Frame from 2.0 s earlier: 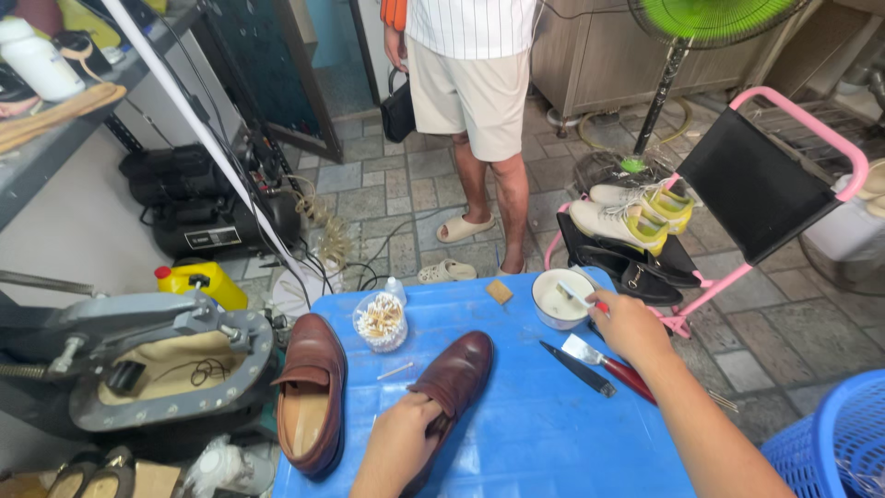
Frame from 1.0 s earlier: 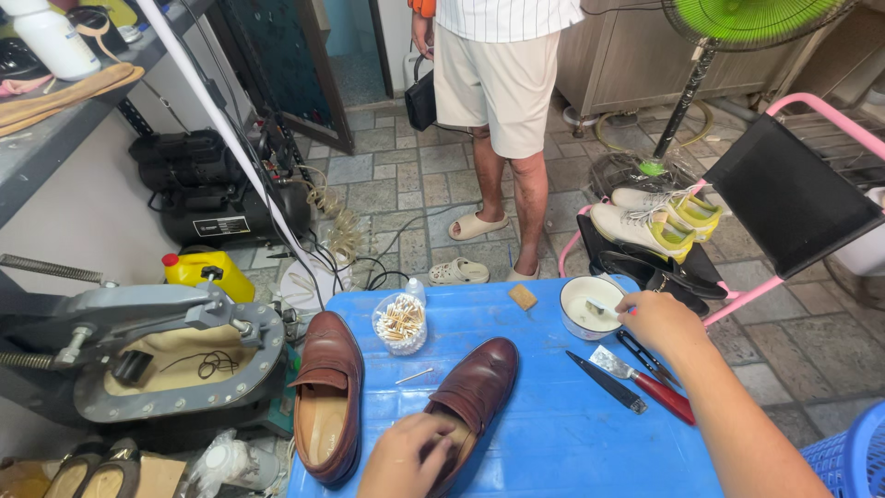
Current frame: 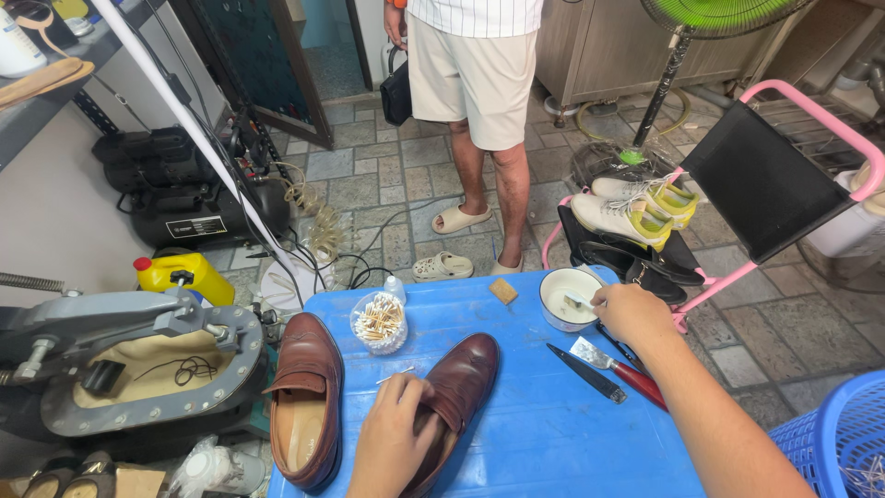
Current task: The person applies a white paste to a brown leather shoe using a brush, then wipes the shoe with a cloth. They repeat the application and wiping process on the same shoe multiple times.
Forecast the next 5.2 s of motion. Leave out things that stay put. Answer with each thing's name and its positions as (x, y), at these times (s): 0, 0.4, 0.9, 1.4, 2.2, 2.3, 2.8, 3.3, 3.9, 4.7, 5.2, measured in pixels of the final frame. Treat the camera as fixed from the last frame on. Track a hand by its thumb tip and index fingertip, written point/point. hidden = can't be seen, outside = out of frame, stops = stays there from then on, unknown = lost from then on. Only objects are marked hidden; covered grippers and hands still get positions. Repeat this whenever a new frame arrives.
brown leather loafer: (451, 401) (453, 402) (452, 399) (452, 401) (454, 408) (463, 413) (475, 412) (472, 414) (481, 409) stops
white toothbrush: (590, 307) (595, 305) (591, 299) (591, 298) (595, 293) (600, 291) (575, 376) (540, 391) (537, 385) (539, 417) (522, 429)
left hand: (434, 418)/(426, 396) (438, 413)/(438, 390) (432, 412)/(437, 389) (435, 409)/(440, 386) (433, 401)/(445, 379) (435, 401)/(446, 379) (456, 407)/(465, 384) (450, 411)/(461, 385) (460, 411)/(473, 383) (468, 419)/(464, 384) (472, 420)/(464, 386)
right hand: (598, 313)/(596, 306) (603, 314)/(600, 304) (605, 311)/(596, 294) (606, 307)/(599, 297) (606, 302)/(598, 293) (608, 300)/(602, 288) (587, 397)/(584, 373) (556, 415)/(549, 394) (553, 405)/(544, 386) (554, 437)/(546, 414) (540, 451)/(531, 426)

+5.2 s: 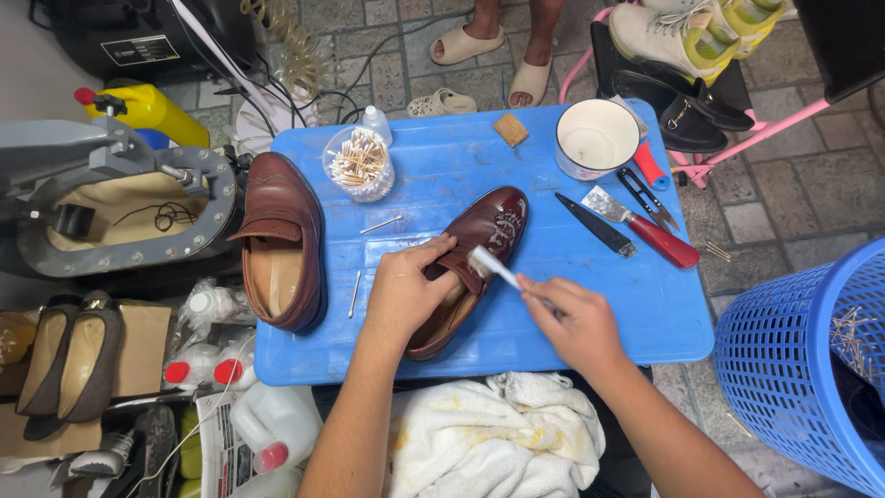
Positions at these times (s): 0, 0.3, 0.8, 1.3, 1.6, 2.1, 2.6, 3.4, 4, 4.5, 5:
brown leather loafer: (470, 264) (469, 262) (467, 260) (469, 261) (469, 262) (471, 260) (472, 261) (464, 267) (416, 269) (423, 259) (423, 259)
white toothbrush: (510, 279) (526, 275) (504, 286) (517, 271) (506, 272) (520, 277) (524, 273) (542, 227) (560, 245) (543, 240) (543, 240)
white and yellow sneaker: (673, 40) (673, 40) (673, 40) (673, 40) (673, 40) (673, 40) (673, 40) (673, 40) (673, 40) (673, 40) (645, 28)
left hand: (459, 270)/(452, 237) (451, 265)/(453, 238) (447, 261)/(451, 236) (452, 262)/(450, 232) (455, 265)/(439, 231) (464, 272)/(434, 230) (466, 272)/(438, 230) (438, 267)/(438, 233) (377, 267)/(396, 228) (395, 267)/(398, 230) (425, 258)/(429, 233)
right hand: (526, 300)/(520, 277) (538, 293)/(535, 273) (516, 303)/(511, 283) (530, 291)/(525, 269) (522, 292)/(517, 274) (530, 295)/(527, 272) (534, 293)/(531, 271) (553, 248)/(548, 229) (571, 266)/(565, 248) (607, 254)/(609, 239) (678, 63)/(682, 60)

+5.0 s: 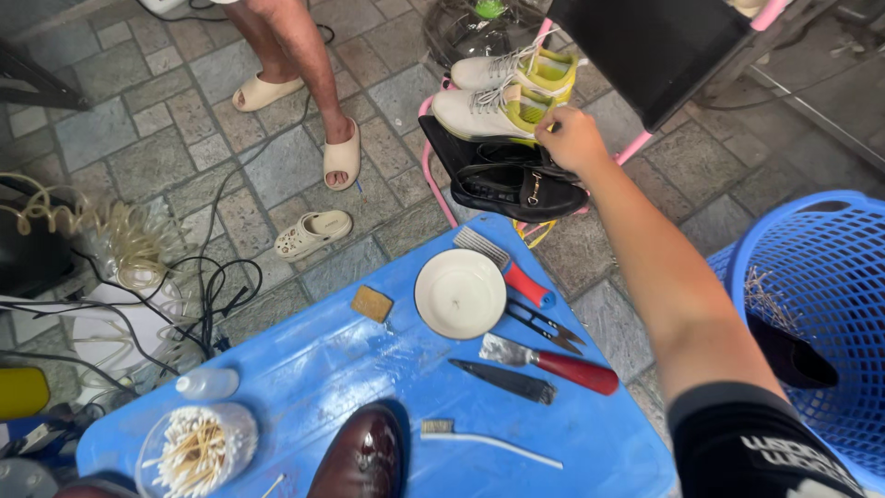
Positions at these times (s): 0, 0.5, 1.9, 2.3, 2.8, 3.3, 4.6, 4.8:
white and yellow sneaker: (495, 113) (514, 117) outside outside outside outside hidden hidden
left hand: (350, 469)/(346, 434) (382, 461)/(380, 440) outside/(510, 451) outside outside outside outside outside
right hand: (539, 136)/(542, 131) (538, 139)/(526, 129) outside/(561, 384) outside/(581, 403) outside/(591, 416) (604, 493)/(590, 403) (532, 446)/(529, 425) (510, 446)/(512, 421)

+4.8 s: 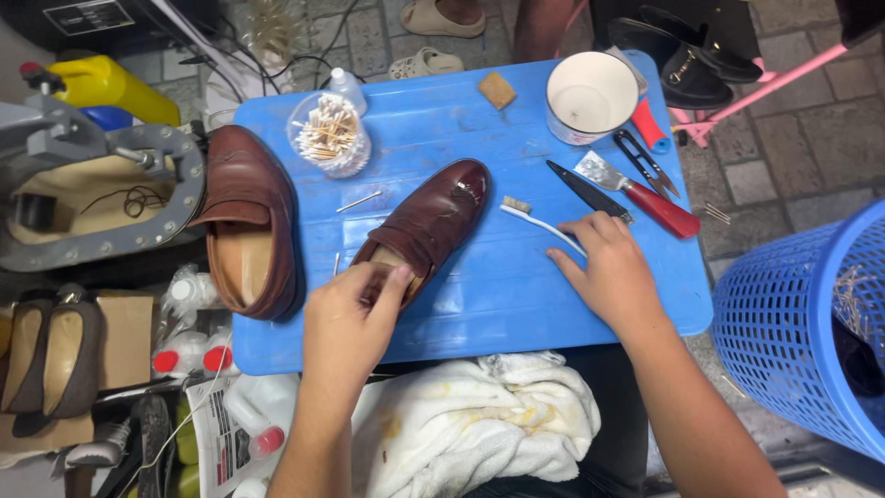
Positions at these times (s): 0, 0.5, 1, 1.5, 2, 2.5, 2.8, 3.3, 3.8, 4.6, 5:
white toothbrush: (552, 230) (491, 195) (452, 251) (485, 194) (465, 223) (560, 142) (591, 91) (580, 116) (441, 258) (481, 201) (483, 224)
left hand: (403, 270)/(392, 270) (410, 256)/(425, 246) (393, 239)/(421, 251) (392, 240)/(419, 256) (392, 239)/(418, 255) (389, 239)/(416, 251) (392, 240)/(417, 252) (395, 241)/(414, 257) (393, 243)/(418, 251) (397, 242)/(418, 255) (417, 253)/(427, 247)
right hand: (557, 251)/(565, 231) (515, 214)/(509, 199) (482, 270)/(476, 252) (505, 224)/(499, 211) (490, 245)/(487, 232) (576, 166)/(578, 152) (615, 104)/(606, 99) (597, 137)/(598, 116) (478, 274)/(472, 257) (502, 216)/(502, 202) (496, 248)/(494, 235)

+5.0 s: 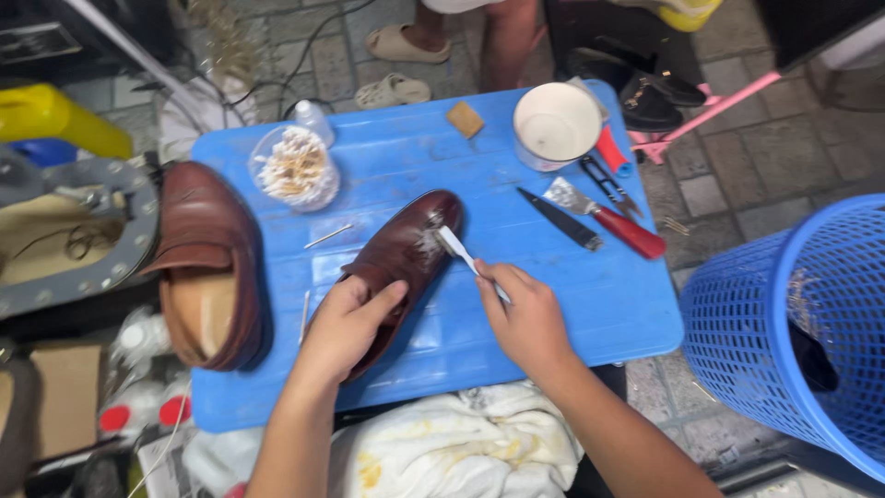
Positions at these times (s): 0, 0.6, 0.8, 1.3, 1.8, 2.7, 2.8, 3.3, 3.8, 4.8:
brown leather loafer: (398, 268) (404, 276) (402, 278) (404, 285) (413, 279) (404, 278) (398, 276) (399, 271) (399, 276) (406, 256)
white toothbrush: (472, 263) (505, 242) (473, 278) (469, 287) (476, 275) (455, 300) (478, 263) (426, 307) (456, 285) (414, 318)
left hand: (401, 286)/(411, 279) (376, 252)/(394, 259) (370, 253)/(391, 259) (373, 251)/(392, 258) (387, 249)/(402, 260) (372, 246)/(386, 255) (369, 244)/(385, 255) (368, 238)/(387, 245) (365, 233)/(381, 239) (372, 225)/(395, 236)
right hand: (481, 280)/(479, 267) (510, 255)/(515, 254) (484, 297)/(482, 289) (479, 304)/(479, 298) (484, 295)/(483, 277) (463, 317)/(464, 309) (485, 284)/(485, 267) (438, 331)/(434, 312) (461, 300)/(460, 283) (430, 343)/(426, 327)

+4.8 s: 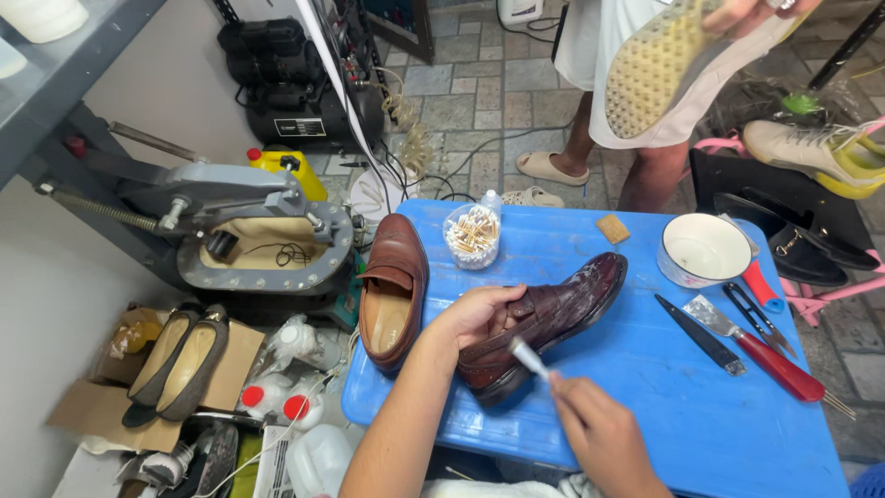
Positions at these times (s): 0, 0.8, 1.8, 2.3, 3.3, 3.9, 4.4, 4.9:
brown leather loafer: (542, 324) (536, 323) (528, 348) (539, 336) (539, 336) (542, 332) (552, 337) (563, 317)
white toothbrush: (546, 373) (541, 377) (540, 83) (599, 361) (596, 346) (597, 345) (583, 351) (713, 251)
left hand: (520, 290)/(536, 305) (515, 284)/(532, 300) (534, 299)/(539, 316) (525, 291)/(541, 308) (518, 278)/(550, 308) (515, 278)/(552, 310) (537, 294)/(563, 321) (575, 379)/(543, 327)
right hand: (557, 401)/(556, 385) (550, 401)/(551, 383) (590, 190)/(584, 95) (599, 383)/(603, 353) (599, 373)/(601, 347) (603, 368)/(601, 350) (592, 379)/(588, 353) (741, 260)/(728, 252)

